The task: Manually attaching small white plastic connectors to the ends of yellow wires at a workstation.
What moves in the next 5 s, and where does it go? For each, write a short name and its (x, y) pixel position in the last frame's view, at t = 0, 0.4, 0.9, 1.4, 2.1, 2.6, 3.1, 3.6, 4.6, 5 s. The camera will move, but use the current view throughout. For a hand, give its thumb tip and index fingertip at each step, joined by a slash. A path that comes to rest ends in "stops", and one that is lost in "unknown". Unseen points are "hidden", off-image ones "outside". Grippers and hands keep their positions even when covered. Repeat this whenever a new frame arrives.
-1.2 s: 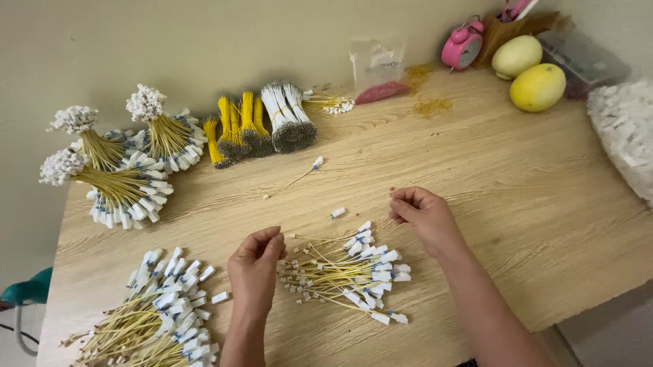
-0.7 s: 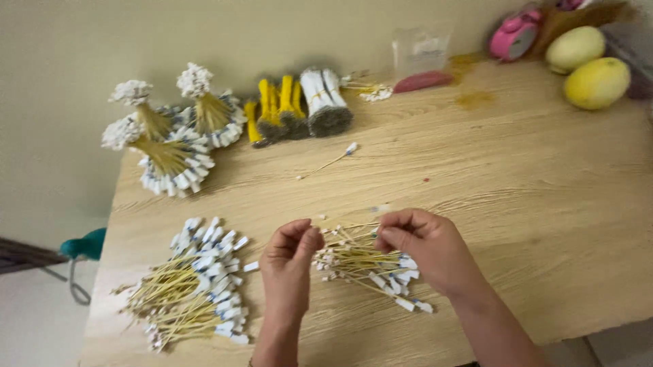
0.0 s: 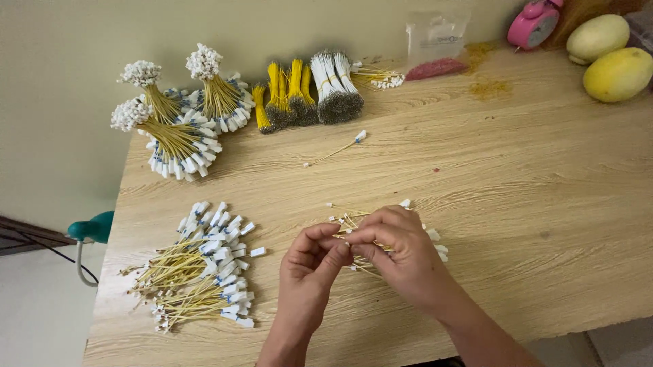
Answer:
yellow wire with white connector: (355, 239) (357, 243) (357, 244) (361, 253) (360, 250) (361, 253) (378, 216) hidden hidden hidden
yellow wire with white connector: (338, 151) (338, 151) (338, 151) (338, 151) (338, 151) (338, 151) (338, 151) (336, 160) (375, 206) (366, 215)
left hand: (343, 248)/(339, 229) (346, 251)/(343, 232) (343, 251)/(339, 231) (351, 262)/(346, 240) (345, 257)/(339, 231) (349, 261)/(347, 237) (307, 191)/(300, 180) (309, 173)/(305, 173) (326, 211)/(329, 203) (340, 233)/(334, 216)
right hand: (354, 249)/(352, 241) (354, 252)/(353, 246) (352, 251)/(351, 247) (361, 259)/(355, 251) (363, 256)/(356, 248) (360, 257)/(357, 254) (400, 197)/(403, 193) (400, 201)/(403, 204) (364, 224)/(357, 216) (358, 232)/(355, 224)

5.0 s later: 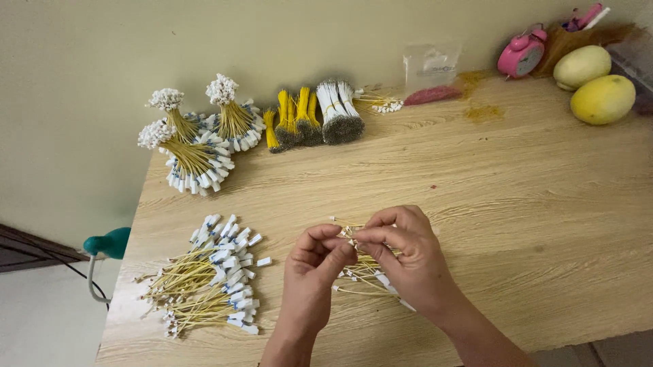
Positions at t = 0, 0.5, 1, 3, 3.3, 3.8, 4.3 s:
yellow wire with white connector: (369, 230) (368, 243) (369, 246) hidden hidden hidden hidden
clear plastic bag of red pieces: (432, 75) (432, 75) (432, 75) (432, 75) (456, 61) (464, 73) (477, 79)
right hand: (362, 247)/(359, 238) (360, 255)/(361, 250) (367, 258)/(360, 252) (495, 111)/(492, 113) (457, 41)/(458, 45) (474, 57)/(481, 63) (489, 70)/(491, 78)

